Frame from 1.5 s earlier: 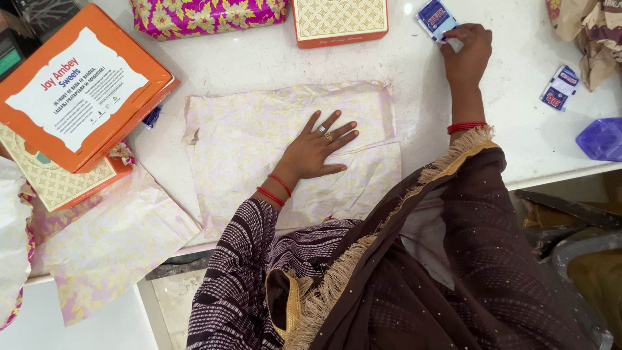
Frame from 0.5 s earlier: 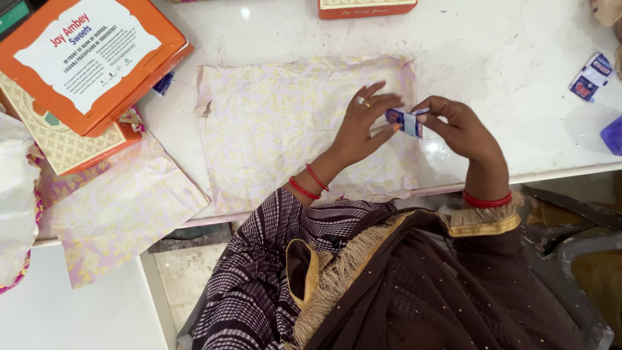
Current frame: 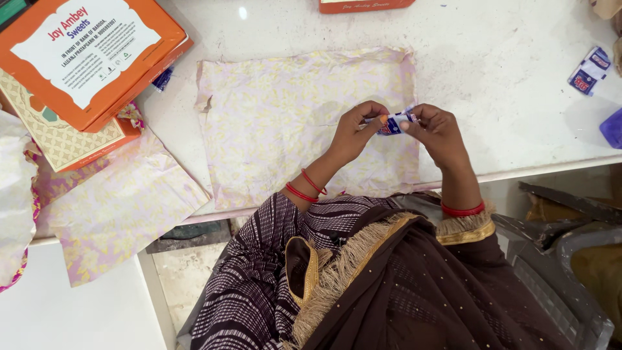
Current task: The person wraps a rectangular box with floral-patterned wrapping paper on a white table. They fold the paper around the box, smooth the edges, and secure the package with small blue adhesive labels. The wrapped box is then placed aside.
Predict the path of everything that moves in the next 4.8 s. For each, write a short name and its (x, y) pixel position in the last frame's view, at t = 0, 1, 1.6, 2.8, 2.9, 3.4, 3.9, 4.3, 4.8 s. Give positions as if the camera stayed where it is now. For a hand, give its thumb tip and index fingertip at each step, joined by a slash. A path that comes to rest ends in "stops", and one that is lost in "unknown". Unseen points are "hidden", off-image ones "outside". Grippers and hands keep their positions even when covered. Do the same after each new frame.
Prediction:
small blue and white packet: (396, 122) (394, 132) (390, 137) (392, 132) (391, 131) (392, 131) (393, 132) (391, 134) (389, 137)
left hand: (386, 118)/(386, 118) (387, 126)/(387, 124) (384, 131)/(386, 128) (386, 133)/(387, 131) (384, 132)/(386, 129) (386, 132)/(388, 130) (386, 134)/(387, 132) stops
right hand: (402, 126)/(404, 121) (394, 127)/(400, 126) (402, 125)/(403, 122) (408, 124)/(405, 125) (425, 113)/(412, 121) (395, 131)/(396, 125) (401, 123)/(404, 122) (404, 122)/(406, 121) (398, 129)/(403, 127)

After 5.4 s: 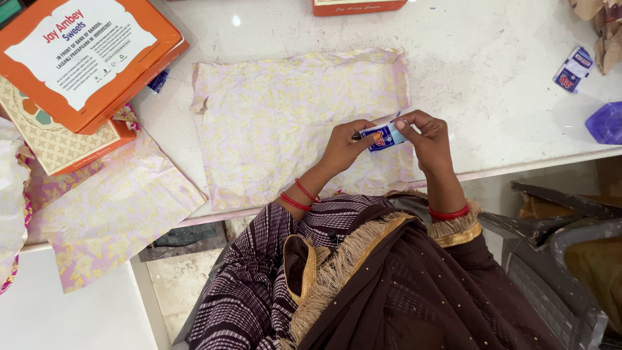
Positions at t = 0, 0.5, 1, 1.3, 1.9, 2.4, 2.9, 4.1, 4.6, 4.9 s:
small blue and white packet: (383, 135) (382, 138) (381, 141) (383, 141) (382, 142) (424, 138) (457, 133) stops
torn floral wrapping paper sheet: (303, 129) (303, 129) (303, 129) (303, 129) (303, 129) (303, 129) (303, 129) (303, 129) (289, 120) (286, 121)
left hand: (377, 137)/(378, 132) (376, 140)/(376, 136) (376, 143)/(377, 140) (378, 141)/(379, 139) (377, 142)/(378, 141) (403, 140)/(408, 131) (336, 104)/(342, 94) (341, 139)/(341, 138) (275, 136)/(279, 139) (262, 130)/(261, 140)
right hand: (397, 124)/(396, 126) (398, 127)/(399, 123) (394, 138)/(395, 126) (388, 135)/(393, 132) (396, 132)/(400, 128) (442, 131)/(452, 124) (436, 135)/(448, 119) (366, 139)/(365, 113) (344, 140)/(337, 113) (311, 145)/(301, 111)

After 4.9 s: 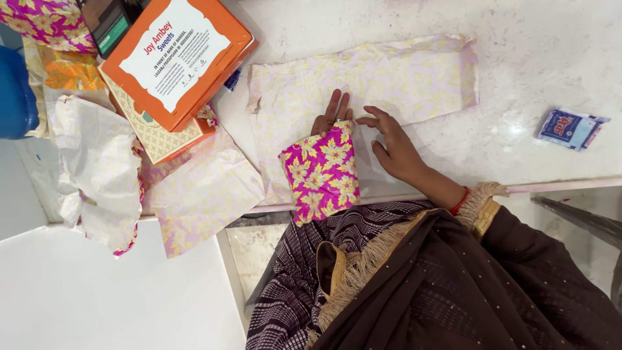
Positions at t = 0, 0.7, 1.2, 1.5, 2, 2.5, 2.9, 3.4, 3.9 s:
torn floral wrapping paper sheet: (350, 119) (348, 118) (349, 120) (349, 121) (353, 124) (353, 124) (353, 125) (353, 127) (363, 129)
left hand: (325, 128)/(324, 137) (319, 131)/(321, 138) (327, 133)/(329, 135) (329, 129)/(329, 131) (337, 103)/(333, 100) (356, 114)/(344, 81) (353, 104)/(351, 77) (385, 122)/(369, 85) (380, 118)/(372, 92)
right hand: (376, 144)/(367, 109) (373, 143)/(361, 106) (368, 146)/(354, 110) (370, 149)/(349, 115) (365, 156)/(338, 125) (362, 161)/(331, 129) (362, 166)/(330, 130) (353, 170)/(343, 122) (496, 146)/(519, 117)

